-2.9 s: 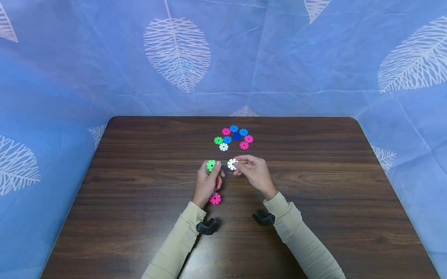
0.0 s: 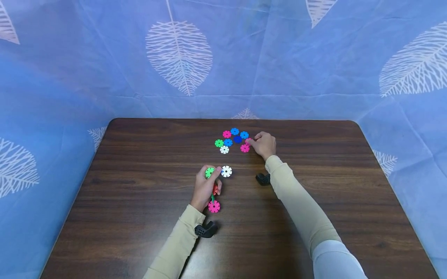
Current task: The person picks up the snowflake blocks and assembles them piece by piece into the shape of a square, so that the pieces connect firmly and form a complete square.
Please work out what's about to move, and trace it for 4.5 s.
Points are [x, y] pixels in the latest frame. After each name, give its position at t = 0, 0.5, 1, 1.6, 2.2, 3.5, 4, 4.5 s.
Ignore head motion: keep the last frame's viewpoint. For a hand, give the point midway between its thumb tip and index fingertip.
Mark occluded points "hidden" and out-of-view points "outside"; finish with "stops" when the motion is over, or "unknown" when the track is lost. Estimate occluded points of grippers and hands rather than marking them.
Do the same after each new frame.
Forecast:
pink snowflake block: [249, 142] [252, 139] [259, 147] [247, 164] [239, 169] [236, 171] [230, 170] [230, 171]
right hand: [256, 140] [257, 139] [267, 145] [254, 165] [246, 170] [240, 171] [258, 156] [256, 146]

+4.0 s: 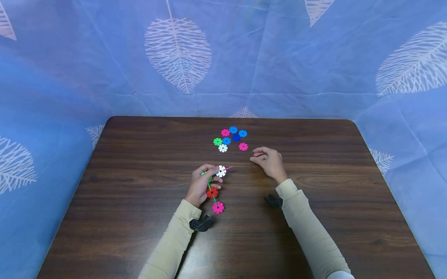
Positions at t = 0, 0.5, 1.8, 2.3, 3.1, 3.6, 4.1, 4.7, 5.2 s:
white snowflake block: [221, 171] [220, 172] [223, 172] [224, 174] [223, 175] [225, 175] [226, 175] [225, 177] [222, 182]
pink snowflake block: [243, 146] [243, 147] [249, 162] [242, 169] [240, 171] [239, 171] [238, 168] [234, 165] [228, 165]
left hand: [224, 169] [223, 170] [226, 170] [227, 171] [226, 172] [229, 172] [229, 171] [234, 173] [231, 170]
right hand: [257, 155] [255, 145] [256, 160] [249, 167] [247, 169] [246, 168] [245, 165] [241, 162] [240, 155]

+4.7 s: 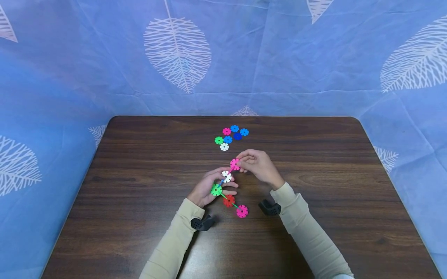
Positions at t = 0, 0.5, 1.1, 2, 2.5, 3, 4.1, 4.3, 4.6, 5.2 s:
white snowflake block: [226, 177] [223, 181] [212, 177] [210, 178] [213, 178] [213, 178] [217, 179] [218, 179] [219, 180] [221, 181]
pink snowflake block: [230, 170] [227, 172] [212, 170] [210, 170] [213, 170] [213, 170] [217, 172] [217, 172] [219, 172] [222, 173]
pink snowflake block: [235, 164] [229, 165] [212, 161] [210, 162] [213, 162] [213, 162] [218, 163] [218, 163] [219, 164] [221, 165]
light blue snowflake block: [244, 132] [244, 132] [244, 132] [248, 133] [254, 141] [242, 155] [228, 163] stops
left hand: [235, 173] [232, 170] [219, 168] [216, 164] [219, 164] [220, 164] [225, 166] [225, 166] [226, 166] [228, 169]
right hand: [242, 161] [241, 154] [253, 132] [254, 132] [261, 140] [250, 154] [236, 165] stops

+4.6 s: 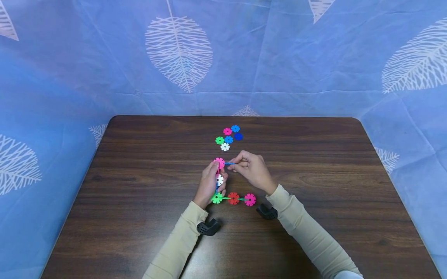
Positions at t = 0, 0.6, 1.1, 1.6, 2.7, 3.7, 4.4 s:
pink snowflake block: [219, 164] [222, 165] [217, 166] [211, 166] stops
light blue snowflake block: [230, 164] [230, 165] [227, 168] [221, 166] [220, 165] [221, 164] [224, 165]
dark blue snowflake block: [238, 136] [238, 136] [238, 136] [238, 136] [240, 136] [243, 157] [233, 166]
right hand: [237, 166] [238, 167] [233, 170] [237, 165] [243, 136] [249, 155] [240, 164]

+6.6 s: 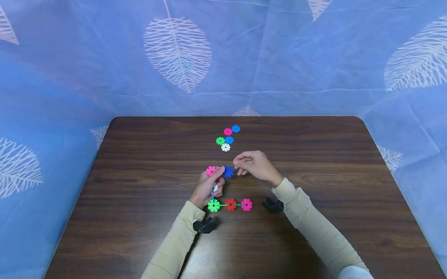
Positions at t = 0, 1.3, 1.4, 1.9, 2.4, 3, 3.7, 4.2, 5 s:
pink snowflake block: [212, 171] [204, 170] [204, 170] [203, 169] [205, 170] [208, 170] [209, 169] [210, 170] [205, 171]
dark blue snowflake block: [228, 172] [221, 170] [221, 170] [220, 167] [222, 167] [225, 168] [227, 169] [228, 171] [222, 169]
light blue snowflake block: [236, 129] [236, 128] [236, 129] [245, 132] [244, 154] [235, 166] [235, 168] [236, 171] [230, 167]
right hand: [239, 162] [240, 128] [241, 128] [251, 130] [250, 152] [243, 167] [242, 170] [242, 171] [245, 147]

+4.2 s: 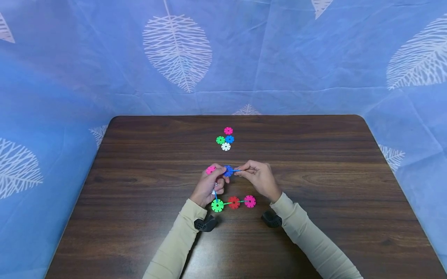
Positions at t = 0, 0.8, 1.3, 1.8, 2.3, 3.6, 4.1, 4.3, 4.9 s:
dark blue snowflake block: [228, 170] [223, 169] stops
light blue snowflake block: [237, 170] [231, 166] stops
pink snowflake block: [228, 131] [228, 131] [228, 131] [228, 130] [230, 129] [242, 164] stops
left hand: [231, 170] [226, 168] [223, 169] [223, 168] [221, 167] [223, 167] stops
right hand: [243, 171] [245, 146] [240, 130] [232, 129] [235, 129] [248, 161] stops

